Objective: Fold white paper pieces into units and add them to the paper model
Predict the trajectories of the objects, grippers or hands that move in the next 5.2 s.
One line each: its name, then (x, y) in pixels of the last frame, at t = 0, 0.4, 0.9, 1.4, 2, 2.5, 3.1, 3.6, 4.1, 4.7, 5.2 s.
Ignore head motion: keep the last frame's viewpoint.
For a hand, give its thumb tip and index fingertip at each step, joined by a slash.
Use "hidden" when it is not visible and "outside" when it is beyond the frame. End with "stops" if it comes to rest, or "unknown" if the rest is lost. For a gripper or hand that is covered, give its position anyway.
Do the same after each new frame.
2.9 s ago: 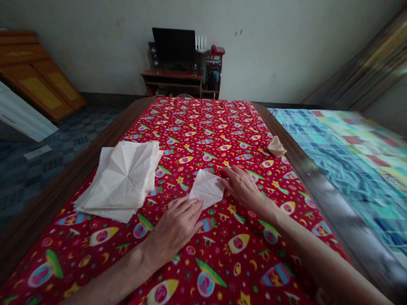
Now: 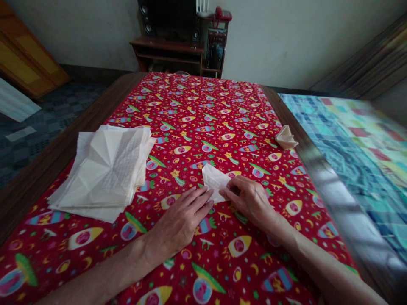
left hand: (197, 212)/(215, 203) (197, 212)/(217, 203) (199, 215)/(218, 203) (208, 211)/(224, 197) (217, 199)/(220, 195) (215, 189)/(221, 168) (216, 187)/(222, 169) (213, 181)/(219, 169) (209, 182)/(203, 180) (200, 183)/(199, 187) (194, 196)/(209, 186)
right hand: (224, 190)/(232, 195) (226, 189)/(231, 191) (225, 228)/(218, 202) (232, 223)/(226, 202) (231, 197)/(234, 201) (236, 195)/(242, 192) (236, 193)/(240, 198) (237, 187)/(239, 191) (223, 185)/(229, 184) (233, 189)/(228, 189) (239, 202)/(228, 196)

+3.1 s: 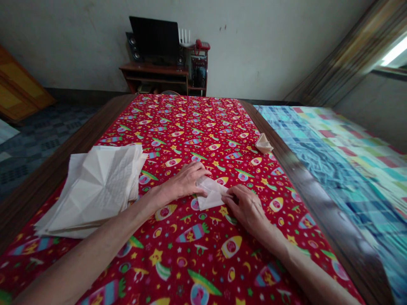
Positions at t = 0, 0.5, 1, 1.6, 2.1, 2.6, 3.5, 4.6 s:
white folded paper piece: (211, 193) (211, 192) (206, 194) (207, 193) (207, 193) (206, 188) (206, 193) (204, 185)
left hand: (207, 194)/(211, 177) (203, 188)/(208, 177) (200, 190)/(195, 189) (191, 192)/(191, 195) (186, 204)/(200, 194) (212, 220)/(217, 198) (196, 193)/(195, 184) (189, 184)/(192, 187)
right hand: (225, 197)/(229, 201) (226, 192)/(227, 195) (213, 191)/(218, 190) (221, 194)/(217, 194) (227, 205)/(218, 201) (216, 220)/(209, 197) (218, 193)/(221, 188) (220, 189)/(217, 190)

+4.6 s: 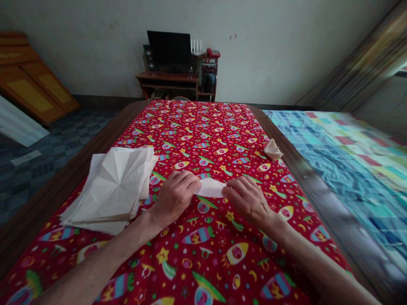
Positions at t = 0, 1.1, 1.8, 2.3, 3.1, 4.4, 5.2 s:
white folded paper piece: (211, 188) (208, 190) (208, 188) (207, 187) (205, 190) (204, 188) (200, 179)
left hand: (196, 186)/(199, 189) (192, 191)/(188, 197) (218, 215)/(223, 195) (217, 217)/(221, 199) (184, 207)/(191, 195) (188, 196)/(195, 186) (193, 189)/(186, 170)
right hand: (227, 193)/(223, 194) (225, 191)/(231, 197) (225, 191)/(232, 197) (222, 218)/(212, 198) (217, 204)/(215, 197) (211, 195)/(215, 194) (210, 188)/(208, 184)

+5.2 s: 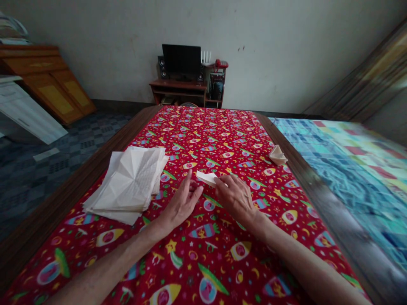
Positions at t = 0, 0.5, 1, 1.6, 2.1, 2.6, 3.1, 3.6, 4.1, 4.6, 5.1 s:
white folded paper piece: (207, 179) (208, 178) (210, 191) (211, 195) (212, 196) (211, 196) (212, 196) (211, 197) (212, 197) (214, 197) (211, 191)
left hand: (201, 187)/(195, 169) (207, 187)/(212, 183) (208, 185)/(210, 181) (204, 190)/(214, 184) (203, 195)/(215, 185) (204, 203)/(212, 197) (206, 201)/(210, 198) (203, 195)/(200, 197) (205, 192)/(197, 195) (205, 210)/(213, 195) (206, 211)/(215, 197)
right hand: (217, 187)/(215, 184) (215, 185)/(213, 181) (219, 190)/(218, 193) (219, 190)/(217, 190) (219, 197)/(214, 190) (222, 200)/(215, 187) (220, 206)/(215, 201) (221, 194)/(222, 200) (220, 194)/(225, 199) (220, 194)/(225, 200) (216, 214)/(204, 201)

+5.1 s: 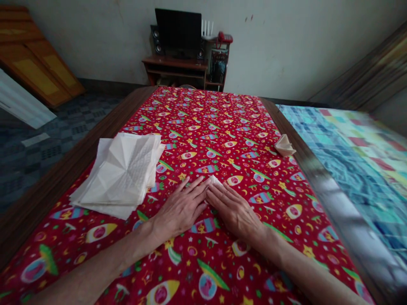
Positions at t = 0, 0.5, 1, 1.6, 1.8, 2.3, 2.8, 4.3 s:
left hand: (206, 205)/(216, 190) (195, 200)/(205, 187) (204, 185)/(199, 188) (207, 175)/(209, 171) (209, 182)/(208, 165) (202, 189)/(205, 183) (197, 205)/(212, 206) (202, 184)/(198, 190)
right hand: (217, 209)/(205, 195) (226, 214)/(216, 194) (222, 200)/(217, 194) (219, 179)/(213, 172) (222, 175)/(215, 169) (219, 187)/(217, 185) (223, 197)/(217, 194) (218, 186)/(223, 191)

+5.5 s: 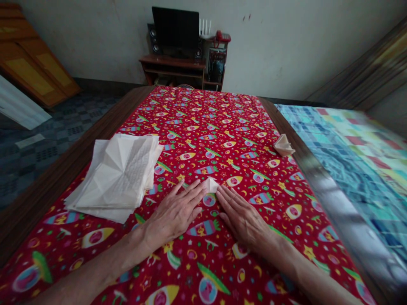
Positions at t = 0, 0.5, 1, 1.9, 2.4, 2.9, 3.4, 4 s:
left hand: (200, 208)/(210, 191) (197, 193)/(200, 185) (204, 189)/(200, 186) (198, 185)/(209, 174) (203, 195)/(206, 195) (203, 190)/(203, 194) (200, 187)/(199, 193) (206, 186)/(198, 190)
right hand: (222, 215)/(214, 194) (218, 198)/(217, 195) (214, 191)/(215, 189) (215, 187)/(212, 184) (217, 196)/(213, 193) (215, 190)/(214, 193) (215, 187)/(218, 191) (211, 187)/(218, 190)

